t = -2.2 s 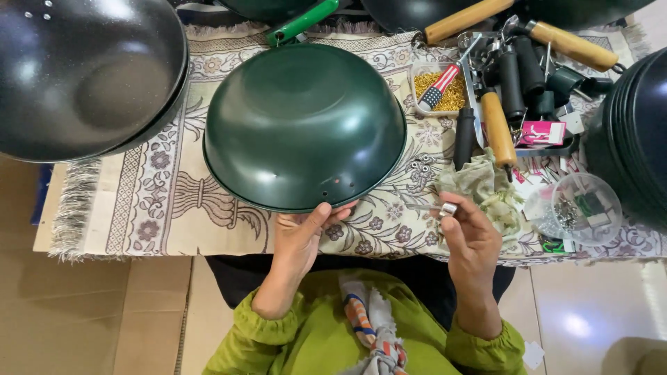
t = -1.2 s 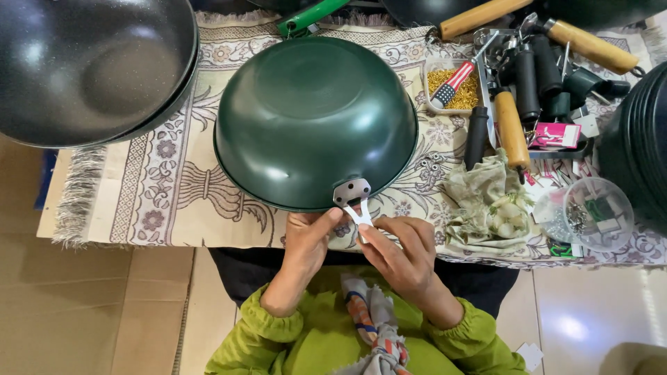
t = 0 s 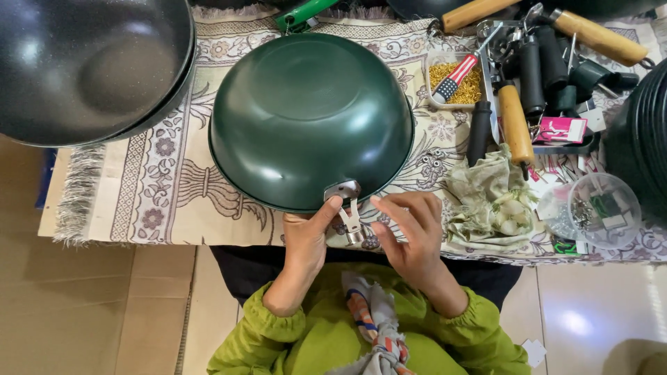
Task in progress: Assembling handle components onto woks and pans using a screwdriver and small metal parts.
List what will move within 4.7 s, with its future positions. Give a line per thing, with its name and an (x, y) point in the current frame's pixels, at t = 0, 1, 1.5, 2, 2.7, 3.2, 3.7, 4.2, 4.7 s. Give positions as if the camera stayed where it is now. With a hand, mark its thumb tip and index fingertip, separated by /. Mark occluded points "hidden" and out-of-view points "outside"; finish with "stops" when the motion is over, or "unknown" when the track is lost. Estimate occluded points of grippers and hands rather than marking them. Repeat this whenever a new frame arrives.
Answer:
dark green wok: (311, 122) (310, 121) (309, 120) (311, 119) (312, 114) stops
metal handle bracket: (347, 206) (345, 206) (342, 205) (343, 205) (342, 199) (332, 193) stops
left hand: (338, 196)/(327, 181) (335, 193)/(321, 174) (332, 194)/(316, 174) (334, 200)/(325, 187) (339, 189)/(321, 168) (331, 180)/(315, 162) (329, 182)/(316, 166) (329, 181)/(316, 166) (326, 187)/(311, 170)
right hand: (373, 223)/(371, 196) (379, 186)/(397, 174) (351, 184)/(353, 187) (348, 187)/(350, 189) (350, 182)/(354, 188) (417, 159)/(417, 157) (427, 147)/(429, 146) (364, 174)/(366, 180) (333, 176)/(327, 174)

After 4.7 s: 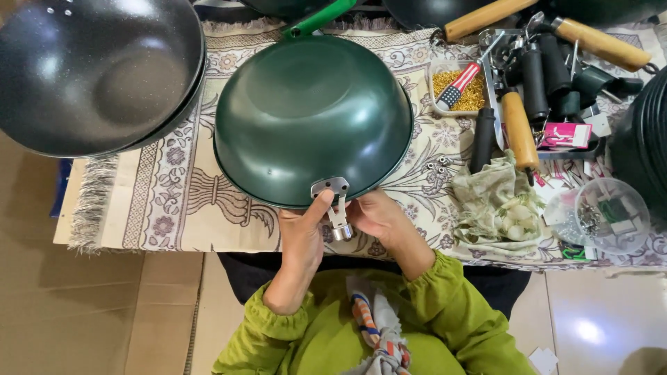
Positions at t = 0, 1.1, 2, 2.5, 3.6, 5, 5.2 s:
metal handle bracket: (335, 203) (334, 203) (338, 200) (341, 201) (352, 199) stops
small metal nut: hidden hidden hidden hidden (409, 179) (358, 184) (358, 184)
left hand: (331, 194)/(316, 178) (330, 193)/(315, 174) (335, 191)/(321, 174) (338, 193)/(327, 176) (348, 189)/(332, 168) stops
right hand: (338, 184)/(332, 181) (344, 190)/(339, 179) (361, 198)/(359, 189) (393, 196)/(393, 188) (407, 180)/(411, 181) (360, 182)/(362, 182) (361, 183)/(361, 183)

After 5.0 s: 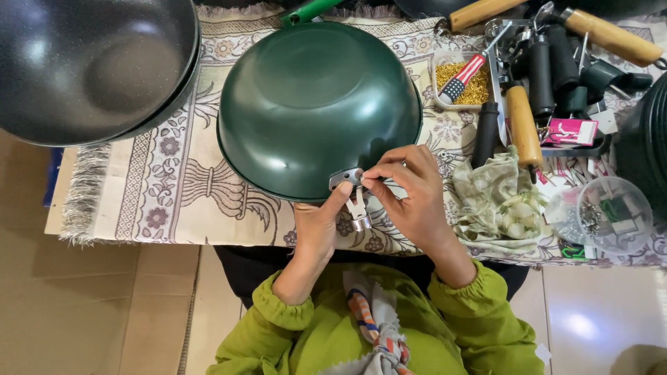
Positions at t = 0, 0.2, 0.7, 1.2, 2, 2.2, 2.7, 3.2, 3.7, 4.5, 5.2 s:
small metal nut: (361, 177) (360, 177) (360, 175) (361, 174) (369, 209) (370, 194) (359, 174) stops
right hand: (363, 175)/(365, 176) (363, 176)/(364, 176) (365, 177)/(364, 176) (367, 172)/(365, 173) (367, 210)/(369, 210) (375, 196)/(370, 193) (366, 174)/(362, 174) (366, 173)/(365, 172) (372, 177)/(368, 175) (371, 179)/(371, 175) (364, 183)/(363, 175)

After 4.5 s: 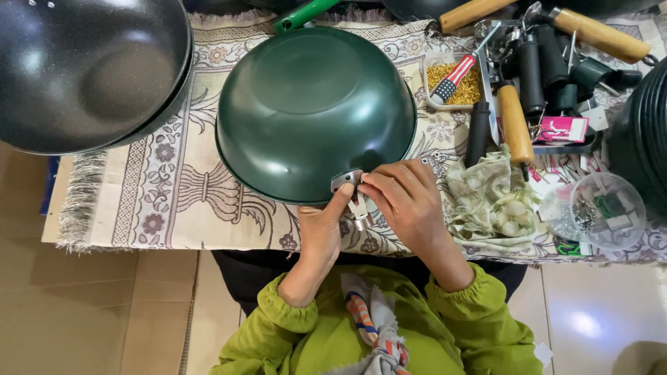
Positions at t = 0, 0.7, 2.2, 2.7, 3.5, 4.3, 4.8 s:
left hand: (351, 186)/(342, 167) (343, 186)/(333, 169) (340, 184)/(330, 164) (341, 186)/(328, 165) (343, 191)/(331, 174) (339, 190)/(329, 174) (329, 188)/(328, 172)
right hand: (364, 181)/(364, 177) (358, 184)/(356, 177) (379, 181)/(358, 182) (365, 181)/(359, 182) (405, 162)/(401, 155) (450, 159)/(456, 155) (446, 159)/(455, 157)

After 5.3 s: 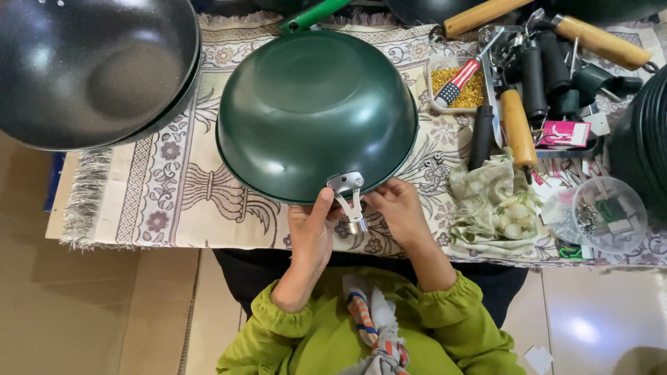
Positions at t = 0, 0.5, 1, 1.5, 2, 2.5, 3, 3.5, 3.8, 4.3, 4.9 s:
metal handle bracket: (350, 197) (344, 195) (352, 192) (354, 191) (354, 192) (356, 190) (360, 190) (368, 195) (370, 197) (370, 193) (370, 191)
small metal nut: (356, 179) (352, 178) (360, 175) (361, 174) (362, 175) (364, 173) (367, 172) (373, 178) (376, 180) (378, 177) (376, 173)
left hand: (327, 191)/(324, 178) (325, 190)/(324, 180) (328, 188)/(328, 176) (330, 187)/(329, 173) (332, 188)/(327, 171) (334, 186)/(323, 168) (336, 186)/(325, 167) (344, 191)/(331, 171) stops
right hand: (356, 196)/(359, 187) (347, 189)/(343, 189) (354, 196)/(351, 189) (380, 269)/(381, 259) (393, 286)/(396, 268) (370, 229)/(375, 197) (356, 203)/(362, 162) (379, 206)/(374, 192) (394, 202)/(393, 193) (429, 165)/(435, 160) (418, 161)/(421, 161)

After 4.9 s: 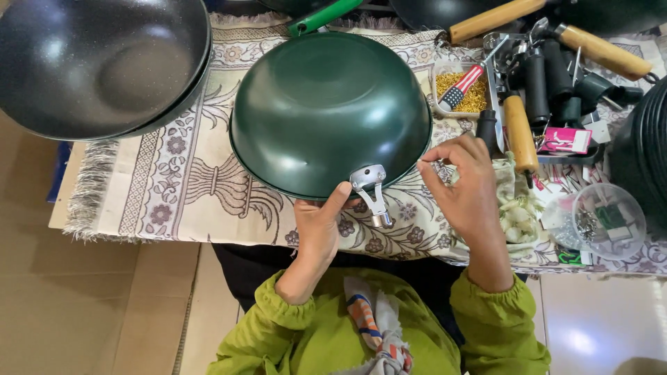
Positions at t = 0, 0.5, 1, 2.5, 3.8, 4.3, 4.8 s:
small metal nut: (420, 160) (353, 185) stops
right hand: (421, 162)/(424, 162) (363, 185)/(365, 185) (360, 181)/(365, 182) (361, 189)/(364, 186) (349, 189)/(359, 187) (354, 186)/(364, 183) (353, 191)/(361, 180)

